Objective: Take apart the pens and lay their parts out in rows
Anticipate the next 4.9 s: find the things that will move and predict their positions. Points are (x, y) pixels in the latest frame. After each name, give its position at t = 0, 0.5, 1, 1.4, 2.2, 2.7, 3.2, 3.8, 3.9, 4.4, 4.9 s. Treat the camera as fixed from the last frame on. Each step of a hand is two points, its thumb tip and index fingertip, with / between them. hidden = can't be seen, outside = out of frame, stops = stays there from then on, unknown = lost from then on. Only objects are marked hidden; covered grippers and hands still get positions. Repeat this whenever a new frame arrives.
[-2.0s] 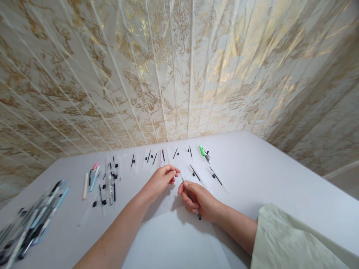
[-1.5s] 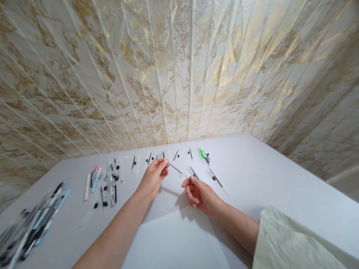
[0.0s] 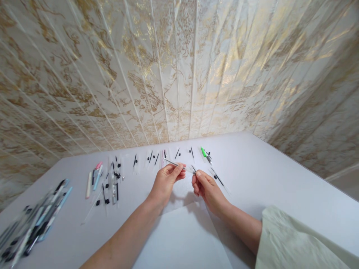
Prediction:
clear pen barrel: (190, 173) (190, 170) (187, 169) (184, 171) (179, 169) stops
right hand: (196, 171)/(194, 184) (200, 167)/(200, 181) (200, 167)/(201, 181) (195, 175)/(197, 182) (194, 173)/(194, 183) (191, 176)/(194, 176) (191, 176)/(193, 177) (193, 174)/(193, 181) (195, 173)/(194, 183) (193, 176)/(193, 177) (193, 177)/(195, 181)

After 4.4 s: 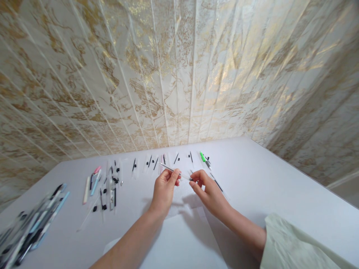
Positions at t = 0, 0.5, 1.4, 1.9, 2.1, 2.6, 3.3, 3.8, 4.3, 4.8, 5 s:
clear pen barrel: (178, 175) (179, 175) (178, 175) (178, 176) (177, 175) (175, 174) (176, 173) (170, 170) (179, 183) (178, 184) (175, 187)
black ink refill: (170, 170) (170, 169) (170, 170) (171, 170) (169, 169) (168, 167) (174, 170) (181, 164) (179, 176) (187, 175) (190, 179)
small black end plug: (191, 180) (192, 181) (190, 181) hidden hidden hidden (198, 190) hidden hidden hidden hidden
left hand: (180, 169)/(180, 174) (179, 170)/(180, 174) (179, 170)/(179, 176) (179, 171)/(180, 176) (178, 170)/(176, 179) (177, 168)/(177, 175) (178, 169)/(178, 173) (175, 166)/(176, 171) (184, 174)/(187, 179) (182, 174)/(183, 180) (180, 176)/(179, 183)
right hand: (192, 182)/(192, 183) (192, 183)/(194, 186) (192, 183)/(192, 185) (191, 182)/(192, 189) (191, 184)/(192, 187) (191, 181)/(191, 182) (192, 183)/(194, 185) (199, 177)/(201, 178) (191, 182)/(194, 189) (196, 186)/(196, 189) (198, 187)/(199, 190)

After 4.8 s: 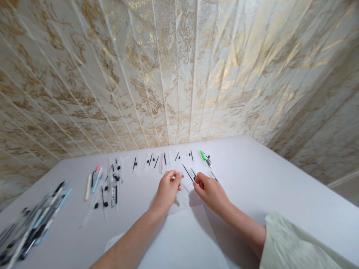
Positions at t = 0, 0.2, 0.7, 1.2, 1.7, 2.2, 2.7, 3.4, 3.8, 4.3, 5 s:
clear pen barrel: (178, 182) (175, 185) (179, 188) (179, 188) (180, 189) (183, 189) (182, 190) (184, 189) (183, 189) (182, 183) (182, 183)
light blue and white pen barrel: (56, 214) (56, 214) (56, 214) (56, 214) (56, 214) (56, 214) (56, 214) (56, 214) (56, 214) (56, 214) (66, 208)
left hand: (183, 172)/(184, 178) (180, 174)/(179, 181) (183, 180)/(178, 178) (182, 184)/(179, 174) (182, 183)/(179, 176) (181, 185)/(182, 180) (179, 185)/(181, 180) (181, 185)/(182, 181) (180, 187)/(181, 185) (130, 213)/(133, 216) (50, 220)/(49, 225)
right hand: (196, 184)/(197, 187) (199, 186)/(199, 189) (195, 187)/(196, 190) (195, 189)/(196, 191) (195, 189)/(195, 191) (195, 189)/(194, 191) (193, 186)/(182, 180) (196, 189)/(189, 188) (193, 192)/(187, 191) (185, 215)/(179, 220) (184, 215)/(179, 219)

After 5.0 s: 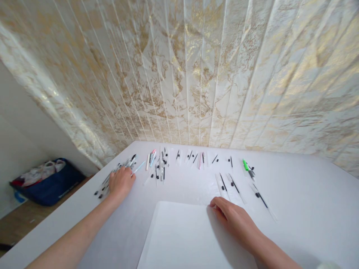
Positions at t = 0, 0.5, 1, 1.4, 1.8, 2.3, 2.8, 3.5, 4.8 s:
light blue and white pen barrel: (136, 170) (206, 196) (226, 209) (224, 212) (224, 212) (224, 213) (225, 214) (224, 214) (220, 200)
translucent blue pen cap: hidden (201, 194) (213, 182) (211, 187) (203, 179) (204, 181) (207, 175) (208, 178) hidden
left hand: (132, 173)/(131, 175) (211, 196)/(210, 198) (219, 182)/(226, 187) (218, 184)/(228, 194) (208, 175)/(219, 184) (208, 182)/(212, 182) (208, 176)/(211, 175) (204, 181)/(212, 173) (220, 178)/(225, 187)
right hand: (218, 208)/(213, 210) (219, 201)/(212, 195) (219, 189)/(217, 201) (215, 190)/(220, 205) (215, 190)/(214, 201) (214, 192)/(212, 200) (214, 193)/(212, 202) (214, 193)/(212, 201) (221, 189)/(215, 197)

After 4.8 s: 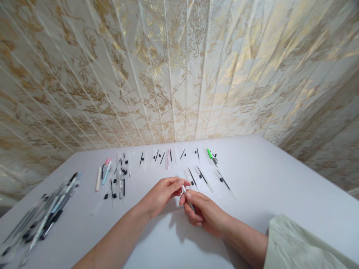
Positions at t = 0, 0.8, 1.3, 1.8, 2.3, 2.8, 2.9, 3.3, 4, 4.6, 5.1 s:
left hand: (185, 180)/(192, 187) (182, 177)/(187, 181) (181, 176)/(186, 180) (180, 175)/(185, 179) (180, 175)/(185, 179) (179, 174)/(184, 179) (178, 174)/(184, 178) (171, 170)/(175, 169) (175, 184)/(174, 184) (175, 185)/(182, 183) (176, 184)/(182, 180)

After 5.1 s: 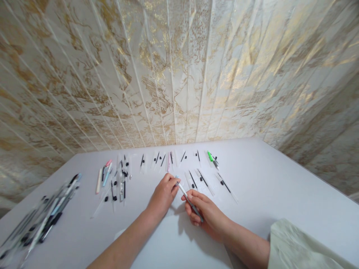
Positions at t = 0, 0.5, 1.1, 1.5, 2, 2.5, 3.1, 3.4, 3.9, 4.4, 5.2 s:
light blue and white pen barrel: (190, 202) (191, 200) (190, 202) (183, 214) (182, 215) (192, 196) (172, 196) (172, 196) (174, 198) stops
black ink refill: hidden (181, 183) (174, 179) (161, 181) (175, 190) stops
left hand: (177, 187)/(182, 182) (182, 180)/(185, 181) (171, 169)/(169, 173) (159, 167)/(157, 170) (173, 183)/(174, 181) (180, 183)/(181, 187) (172, 180)/(168, 185) (174, 187)/(170, 188) (174, 192)/(174, 188) (177, 188)/(175, 186) (165, 192)/(165, 192)
right hand: (188, 194)/(185, 201) (190, 192)/(185, 197) (187, 195)/(184, 201) (180, 213)/(180, 218) (179, 214)/(180, 219) (190, 191)/(188, 193) (183, 207)/(182, 208) (183, 210)/(180, 213) (183, 213)/(179, 215) (183, 215)/(179, 218) (181, 218)/(181, 225)

